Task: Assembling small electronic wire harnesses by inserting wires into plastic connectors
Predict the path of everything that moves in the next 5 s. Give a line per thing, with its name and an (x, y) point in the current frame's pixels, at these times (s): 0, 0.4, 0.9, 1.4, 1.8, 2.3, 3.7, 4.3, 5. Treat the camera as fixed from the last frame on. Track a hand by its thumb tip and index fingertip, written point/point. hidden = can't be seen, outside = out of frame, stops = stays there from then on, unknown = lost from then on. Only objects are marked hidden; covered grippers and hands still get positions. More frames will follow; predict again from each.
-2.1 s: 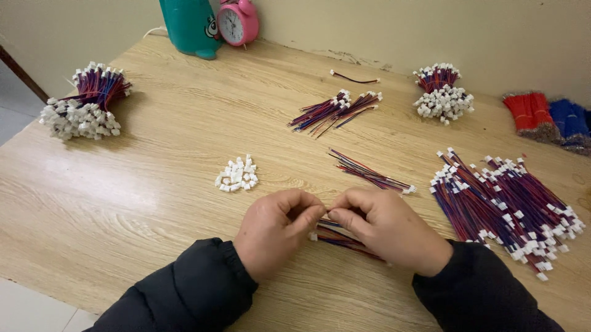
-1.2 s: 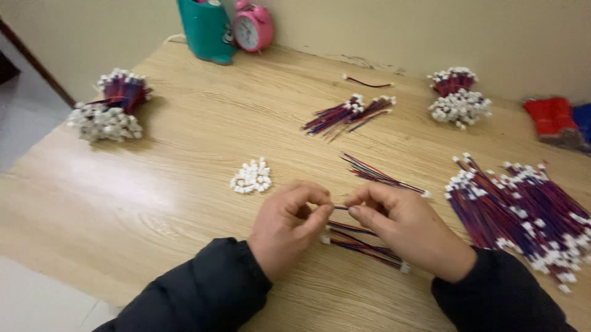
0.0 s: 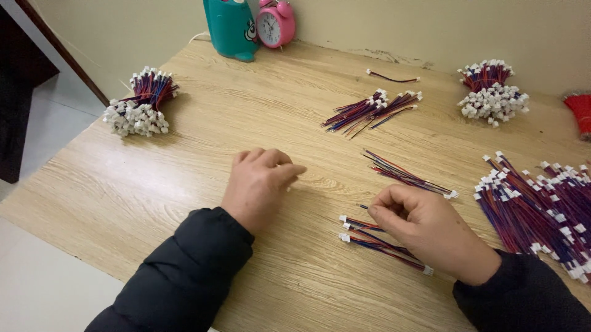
left hand: (291, 179)/(302, 172) (283, 191)/(290, 184) (278, 204)/(270, 207) (338, 203)/(335, 205) (348, 210)/(352, 205) (351, 209)/(351, 213) (354, 212)/(352, 218) (346, 209)/(351, 203) (346, 212)/(347, 201)

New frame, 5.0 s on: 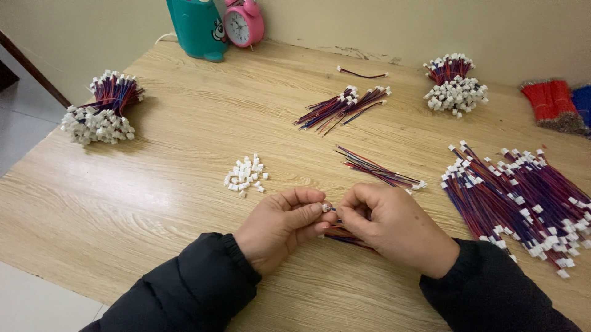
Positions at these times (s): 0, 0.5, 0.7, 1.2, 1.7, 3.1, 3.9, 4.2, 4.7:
red, blue and black wire harness: (334, 210) (334, 213) (331, 215) (329, 206) (334, 208) (330, 212) (353, 221) stops
red, blue and black wire harness: hidden hidden hidden hidden hidden hidden (380, 173) (379, 173) (350, 193)
left hand: (319, 209)/(319, 198) (323, 210)/(320, 202) (324, 211)/(323, 203) (316, 204)/(314, 195) (316, 208)/(316, 196) (320, 210)/(319, 200) (324, 214)/(323, 207) (323, 211)/(324, 206) (338, 212)/(338, 184)
right hand: (339, 210)/(347, 223) (340, 214)/(346, 224) (337, 214)/(339, 224) (330, 217)/(328, 216) (343, 216)/(347, 220) (335, 213)/(344, 217) (401, 198)/(416, 193) (398, 194)/(411, 198) (378, 201)/(383, 197)

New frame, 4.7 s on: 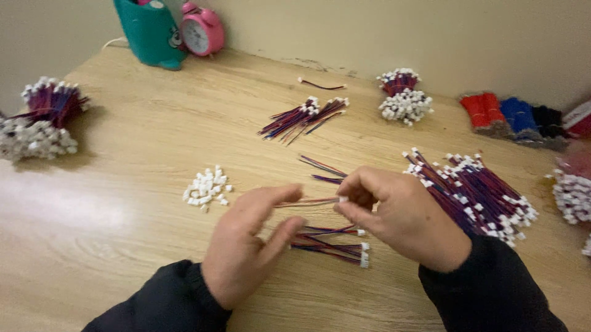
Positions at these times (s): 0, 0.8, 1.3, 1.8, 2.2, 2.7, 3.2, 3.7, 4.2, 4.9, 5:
red, blue and black wire harness: (311, 202) (311, 211) (302, 213) (299, 214) (300, 217) (299, 215) (298, 216) stops
left hand: (300, 222)/(298, 194) (286, 218)/(290, 227) (293, 220)/(294, 211) (290, 213)/(290, 224) (290, 220)/(289, 223) (290, 214)/(293, 226) (291, 214)/(292, 224) (238, 180)/(236, 176) (228, 183)/(224, 199) (229, 199)/(223, 207) (229, 197)/(224, 209)
right hand: (339, 208)/(342, 204) (335, 208)/(340, 184) (309, 213)/(317, 227) (306, 213)/(318, 229) (306, 217)/(303, 219) (307, 217)/(309, 229) (304, 218)/(309, 228) (310, 220)/(315, 231) (307, 222)/(312, 235) stops

